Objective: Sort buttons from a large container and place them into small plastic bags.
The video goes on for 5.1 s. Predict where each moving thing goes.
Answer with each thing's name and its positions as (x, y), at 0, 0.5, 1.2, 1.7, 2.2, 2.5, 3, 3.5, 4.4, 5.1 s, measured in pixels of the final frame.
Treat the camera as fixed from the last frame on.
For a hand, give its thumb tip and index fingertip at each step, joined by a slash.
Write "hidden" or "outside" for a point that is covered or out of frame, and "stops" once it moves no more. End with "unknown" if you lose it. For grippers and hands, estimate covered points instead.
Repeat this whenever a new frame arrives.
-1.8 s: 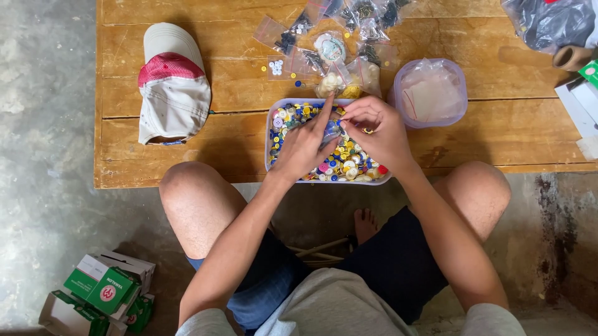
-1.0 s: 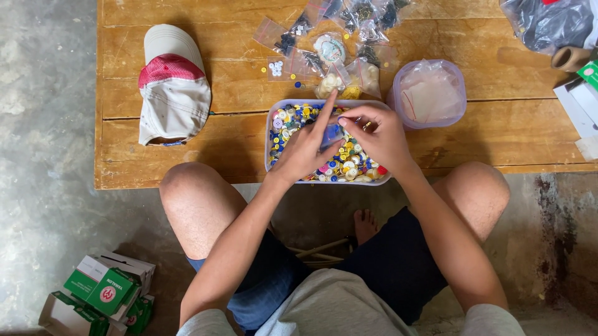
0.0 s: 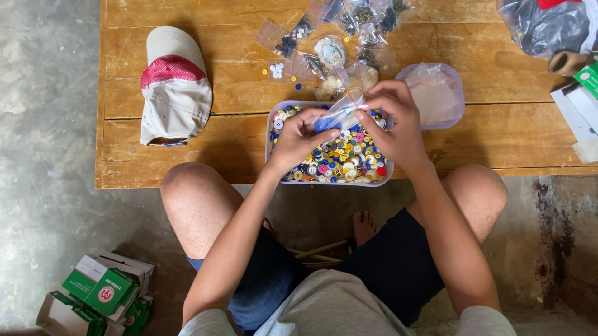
small clear zip bag of blue buttons: (338, 114) (298, 102) (322, 131) (311, 122) (309, 121) (321, 112) (337, 119) (330, 127) (327, 124) (320, 118)
left hand: (337, 135)/(334, 116) (319, 119)/(309, 103) (324, 134)/(328, 131) (306, 131)/(312, 123) (308, 128)/(312, 117) (319, 118)/(320, 109) (332, 128)/(337, 114) (332, 139)/(336, 131) (332, 133)/(335, 125) (333, 123)/(339, 119)
right hand: (359, 111)/(363, 111) (343, 137)/(342, 135) (345, 139)/(342, 135) (337, 136)/(325, 130) (343, 130)/(345, 126) (345, 128)/(347, 116) (364, 122)/(360, 114) (362, 134)/(360, 126) (353, 133)/(351, 128) (349, 133)/(348, 123)

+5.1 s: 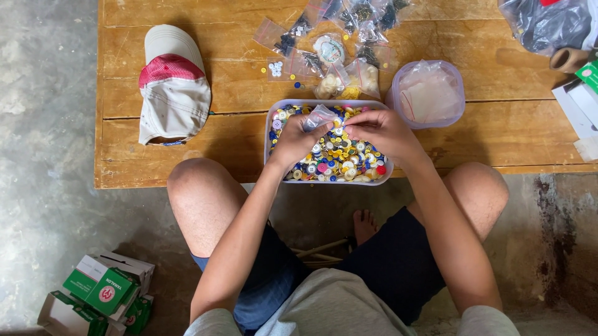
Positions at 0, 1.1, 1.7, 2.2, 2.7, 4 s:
small bunch of blue buttons: hidden (364, 122) (344, 137) (344, 137) (345, 133) (351, 115)
left hand: (330, 123)/(337, 119) (337, 119)/(336, 120) (343, 128)/(340, 120) (341, 130)/(338, 124) (341, 121)/(333, 124) (343, 120)/(344, 115)
right hand: (347, 132)/(346, 122) (342, 124)/(341, 119) (340, 120)/(331, 125) (338, 119)/(328, 125) (340, 115)/(330, 124) (353, 121)/(346, 119)

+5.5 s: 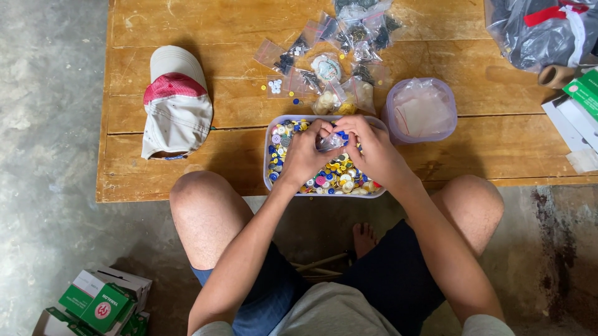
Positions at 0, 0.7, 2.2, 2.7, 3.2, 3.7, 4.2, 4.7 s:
small clear zip bag of blue buttons: (330, 142) (329, 141) (318, 132) (317, 130) (314, 129) (322, 138) (326, 137) (317, 134)
left hand: (345, 150)/(333, 132) (345, 149)/(336, 131) (336, 137)/(337, 130) (337, 138)/(336, 130) (334, 130)/(333, 126) (335, 126)/(341, 141) (339, 132)/(343, 130) (305, 112)/(323, 133)
right hand: (350, 134)/(337, 122) (343, 138)/(347, 120) (337, 141)/(337, 125) (341, 136)/(342, 127) (342, 130)/(340, 125) (344, 133)/(341, 125) (353, 133)/(335, 120) (351, 137)/(347, 134)

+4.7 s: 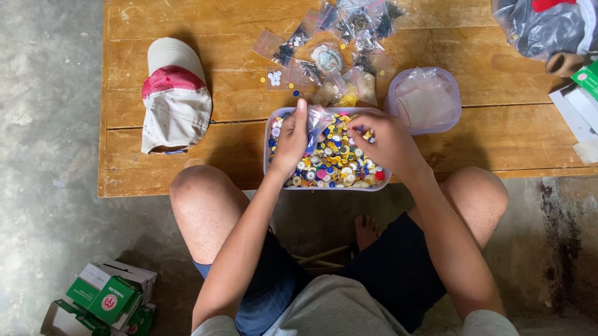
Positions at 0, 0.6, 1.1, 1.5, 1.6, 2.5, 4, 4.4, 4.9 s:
small clear zip bag of blue buttons: (316, 126) (310, 118) (317, 131) (324, 134) (325, 134) (321, 131) (319, 124) (315, 123) (324, 127)
blue button: hidden hidden hidden hidden hidden (357, 130) (355, 123) (338, 128) (345, 116)
left hand: (303, 103)/(321, 125) (336, 129)/(321, 119) (320, 141)/(320, 125) (326, 143)/(330, 130) (324, 144)/(330, 130) (326, 140)/(331, 128) (335, 135)/(334, 125) (336, 131)/(333, 124) (329, 136)/(332, 118)
right hand: (351, 129)/(346, 125) (336, 144)/(332, 139) (344, 138)/(335, 137) (350, 138)/(346, 136) (343, 144)/(340, 140) (347, 137)/(349, 130) (358, 124)/(352, 117) (341, 135)/(339, 126) (351, 123)/(348, 115)

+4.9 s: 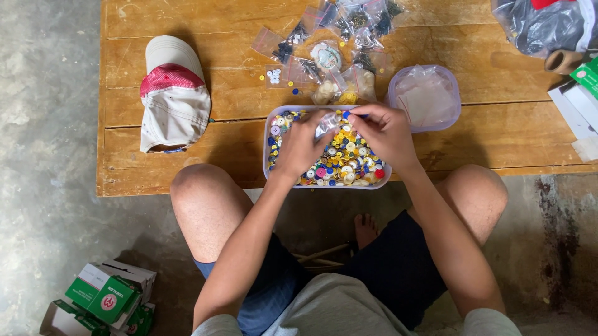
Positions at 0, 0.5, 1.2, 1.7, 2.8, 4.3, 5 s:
small clear zip bag of blue buttons: (326, 125) (332, 131) (295, 111) (293, 112) (324, 126) (321, 128) (318, 123)
small bunch of blue buttons: hidden hidden (358, 135) (353, 124) hidden hidden (342, 126)
left hand: (331, 134)/(334, 116) (341, 139)/(339, 122) (312, 100)/(298, 106) (314, 106)/(313, 113) (328, 132)/(330, 125) (332, 131)/(332, 129) (337, 128)/(338, 125)
right hand: (353, 121)/(350, 113) (357, 126)/(337, 108) (358, 138)/(359, 133) (357, 128)/(354, 121) (365, 131)/(367, 127) (356, 135)/(359, 130) (346, 135)/(344, 131)

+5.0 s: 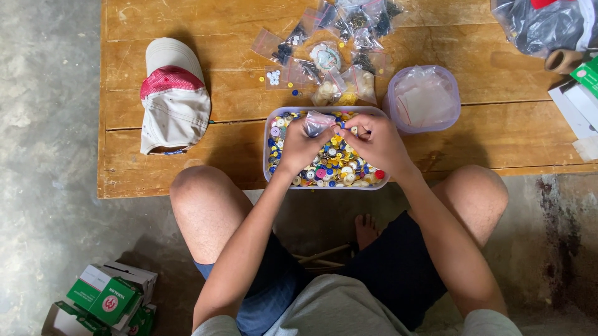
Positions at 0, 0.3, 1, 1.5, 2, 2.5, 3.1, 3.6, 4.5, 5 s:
small clear zip bag of blue buttons: (319, 123) (319, 123) (329, 136) (326, 134) (320, 126) (318, 129) (329, 137) (327, 135) (326, 130) (332, 141)
small bunch of blue buttons: (342, 126) (343, 125) (347, 136) (343, 140) (344, 140) (353, 128) (342, 129) (340, 126) (343, 119) hidden
left hand: (337, 128)/(338, 125) (341, 127)/(340, 120) (341, 138)/(347, 133) (333, 137)/(343, 130) (335, 133)/(341, 123) (334, 127)/(335, 121) (337, 141)/(342, 127) (337, 133)/(337, 126) (345, 139)/(333, 130) (347, 149)/(339, 134)
right hand: (346, 135)/(345, 131) (343, 134)/(342, 130) (343, 120)/(337, 127) (338, 123)/(333, 127) (340, 121)/(333, 126) (355, 131)/(337, 120) (344, 130)/(339, 119) (342, 129)/(337, 118) (344, 119)/(336, 107) (340, 135)/(331, 119)

